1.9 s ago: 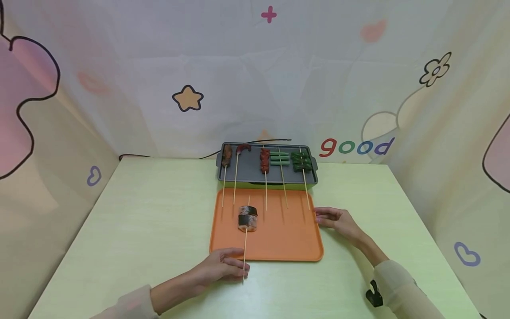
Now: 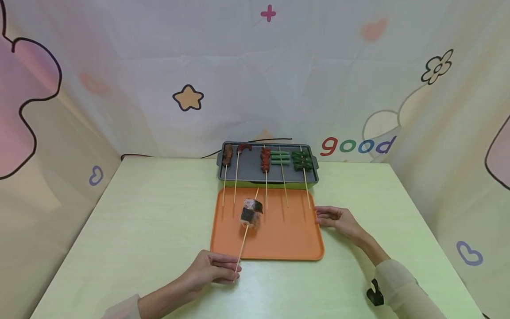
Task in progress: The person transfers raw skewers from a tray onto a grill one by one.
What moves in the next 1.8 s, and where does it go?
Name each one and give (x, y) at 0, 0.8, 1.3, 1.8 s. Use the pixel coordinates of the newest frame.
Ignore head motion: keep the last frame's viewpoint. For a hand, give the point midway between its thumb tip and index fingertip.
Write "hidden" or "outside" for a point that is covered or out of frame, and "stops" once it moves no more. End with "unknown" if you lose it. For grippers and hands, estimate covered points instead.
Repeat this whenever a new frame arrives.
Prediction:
fish piece skewer with dark skin: (251, 214) (256, 173) (251, 161) (251, 166)
left hand: (242, 260) (250, 219) (251, 197) (252, 194)

